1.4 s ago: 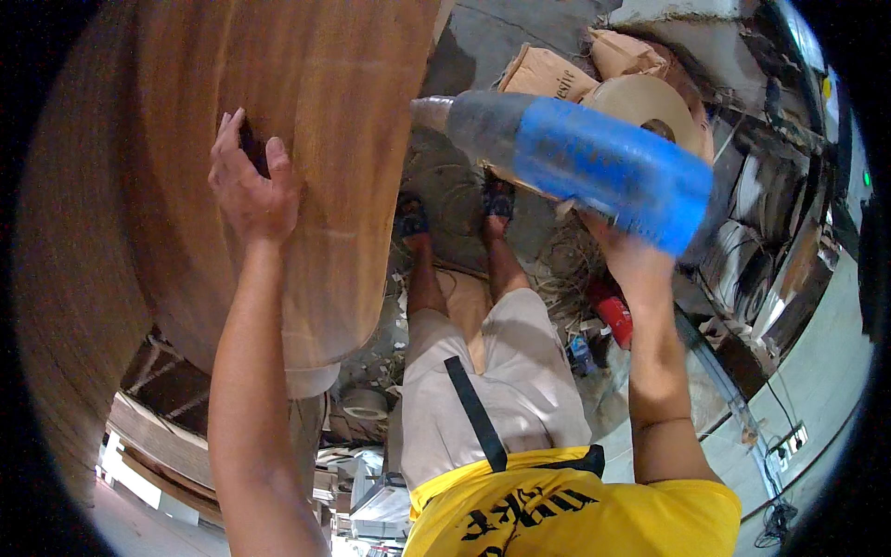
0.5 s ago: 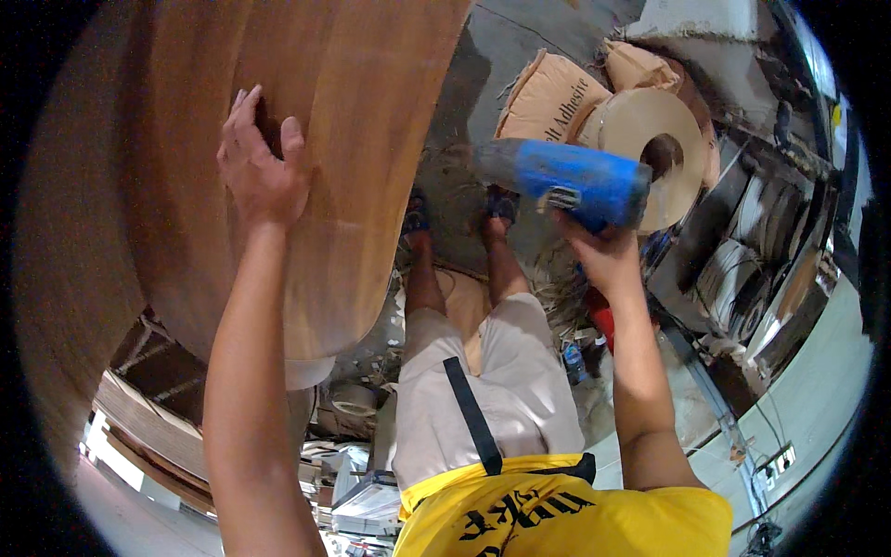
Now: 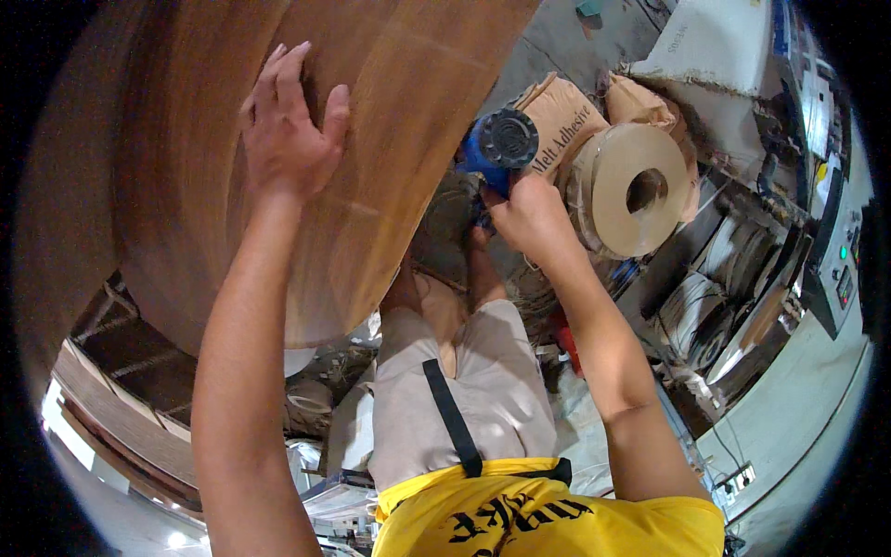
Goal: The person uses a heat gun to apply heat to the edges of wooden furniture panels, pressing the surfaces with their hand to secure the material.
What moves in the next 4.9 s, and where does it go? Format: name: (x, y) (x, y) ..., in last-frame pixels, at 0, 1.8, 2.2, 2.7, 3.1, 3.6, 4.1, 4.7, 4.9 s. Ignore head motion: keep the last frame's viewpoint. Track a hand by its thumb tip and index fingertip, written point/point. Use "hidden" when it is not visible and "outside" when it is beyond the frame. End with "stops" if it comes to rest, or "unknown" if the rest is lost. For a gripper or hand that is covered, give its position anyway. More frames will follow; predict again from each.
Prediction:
blue heat gun: (496, 150) (515, 134) (530, 119) (532, 122) (533, 128) (535, 147) (515, 144) (434, 235) (438, 215)
right hand: (496, 199)/(509, 191) (507, 185)/(521, 170) (516, 160)/(536, 148) (521, 169)/(546, 156) (525, 182)/(545, 169) (530, 204)/(544, 189) (512, 191)/(524, 178) (472, 261)/(479, 223) (474, 243)/(481, 211)

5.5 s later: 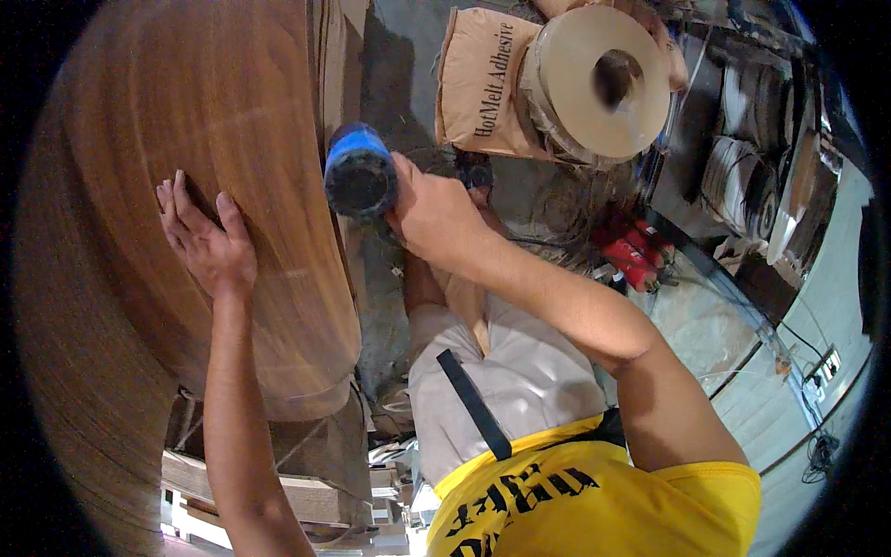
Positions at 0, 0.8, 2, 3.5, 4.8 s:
blue heat gun: (361, 173) (383, 84) (531, 131) (517, 45) (504, 33)
left hand: (221, 193)/(179, 172) (231, 187)/(183, 166) (233, 191)/(186, 170) (243, 187)/(191, 166) (235, 193)/(188, 174)
right hand: (398, 197)/(396, 157) (404, 125)/(420, 104) (562, 198)/(557, 132) (600, 108)/outside (537, 65)/(544, 63)

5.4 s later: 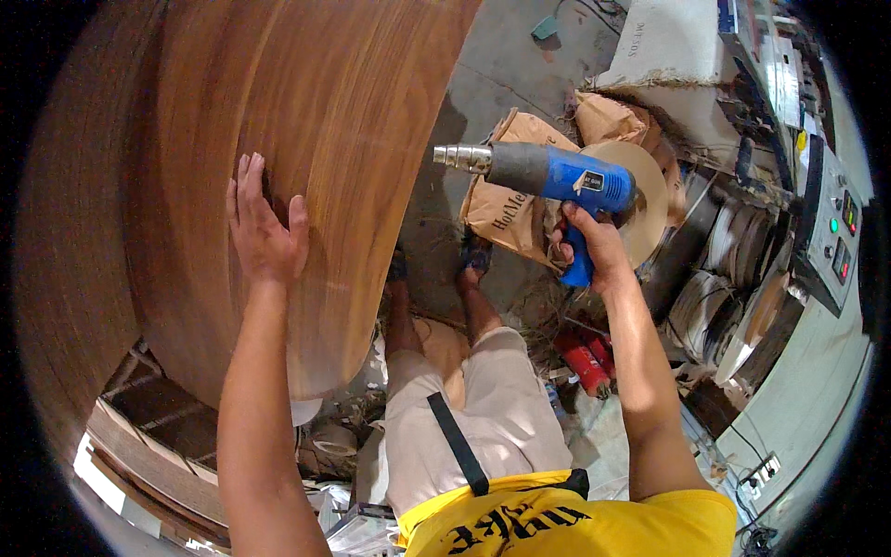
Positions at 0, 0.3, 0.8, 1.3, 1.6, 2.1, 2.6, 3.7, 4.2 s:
blue heat gun: (554, 178) (550, 175) (539, 190) (537, 195) (536, 196) (544, 181) (553, 192) (579, 189) (594, 176)
right hand: (565, 205)/(562, 215) (560, 200)/(556, 212) (551, 216)/(546, 223) (545, 220)/(540, 230) (544, 221)/(540, 230) (552, 209)/(547, 216) (564, 220)/(564, 224) (582, 252)/(621, 197) (586, 225)/(604, 191)

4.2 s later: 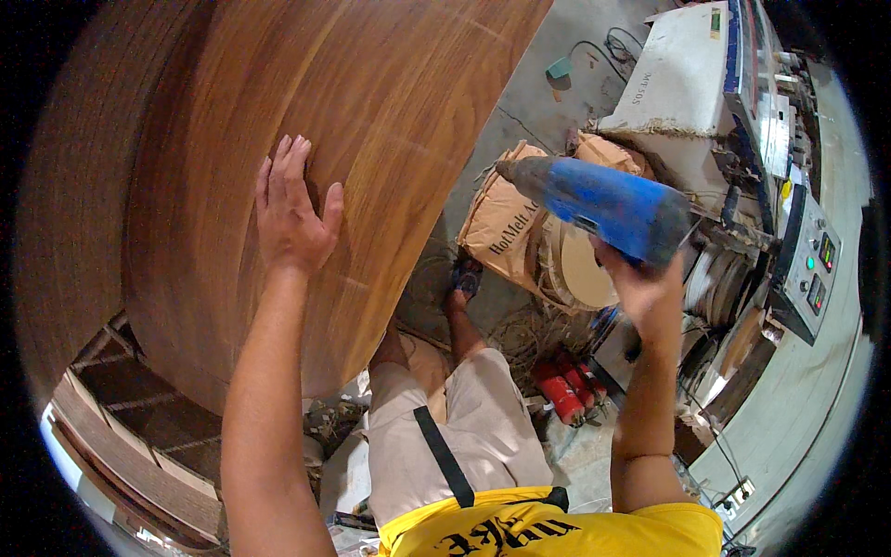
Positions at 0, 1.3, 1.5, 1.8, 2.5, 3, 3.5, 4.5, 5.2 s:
blue heat gun: (606, 206) (506, 175) (506, 178) (505, 183) (503, 200) (495, 239) (489, 164) (440, 224) (517, 141)
right hand: (595, 248)/(611, 220) (503, 215)/(525, 213) (504, 224)/(523, 214) (505, 232)/(526, 220) (501, 247)/(524, 234) (508, 282)/(518, 265) (490, 200)/(504, 185) (453, 263)/(469, 225) (514, 181)/(533, 168)

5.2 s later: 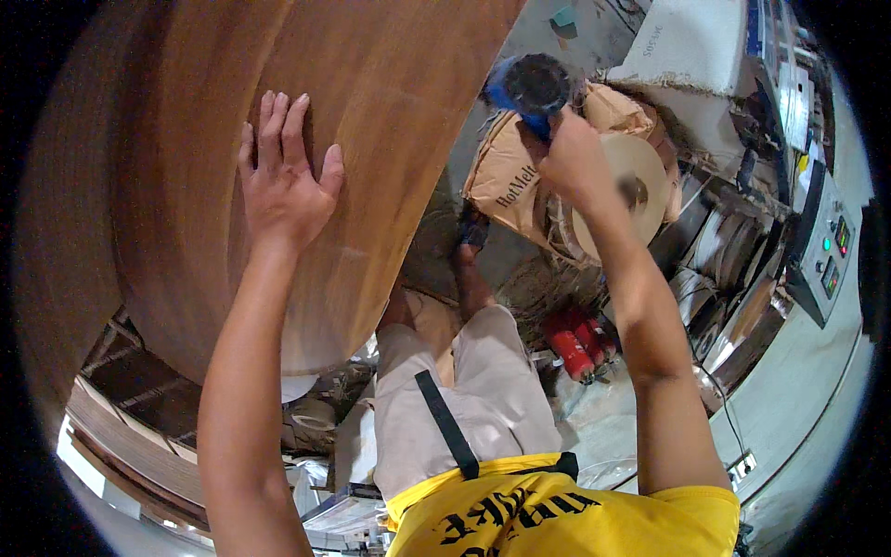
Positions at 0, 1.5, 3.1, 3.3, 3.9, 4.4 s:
blue heat gun: (529, 89) (519, 141) (459, 252) (461, 248) (567, 104) (531, 206)
right hand: (526, 132)/(547, 118) (512, 180)/(521, 165) (472, 290)/(474, 247) (475, 274)/(480, 237) (544, 136)/(561, 132) (522, 237)/(532, 221)

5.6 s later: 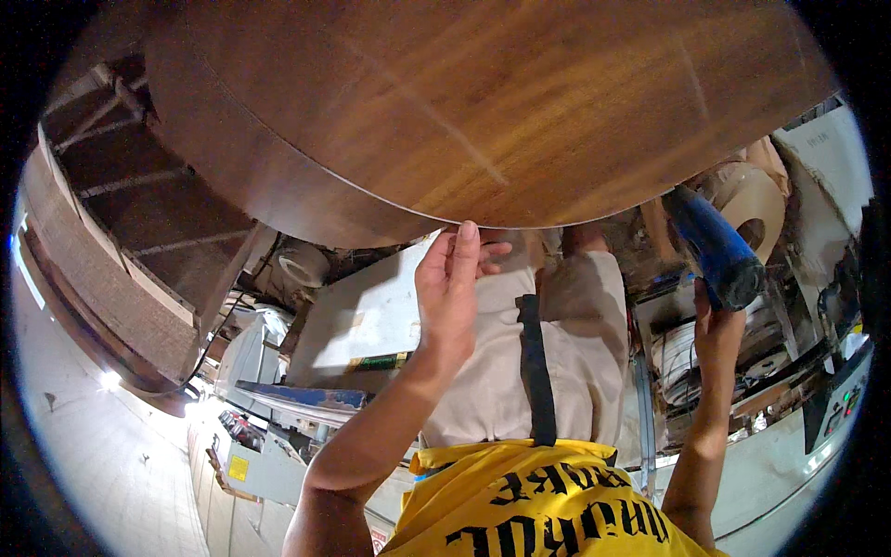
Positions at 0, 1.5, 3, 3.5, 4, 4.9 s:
blue heat gun: (714, 248) (696, 273) (670, 390) (673, 396) (682, 397) (621, 395)
oval wood-grain panel: (494, 63) outside (584, 32) (579, 32) (582, 40) (578, 12)
left hand: (465, 225)/(487, 230) (493, 205)/(478, 195) (528, 212)/(525, 201) (519, 215)/(522, 208) (527, 218)/(525, 208) (504, 212)/(496, 198)
right hand: (704, 291)/(706, 278) (678, 314)/(690, 299) (655, 427)/(668, 413) (641, 431)/(659, 412) (638, 443)/(661, 420) (596, 440)/(627, 413)

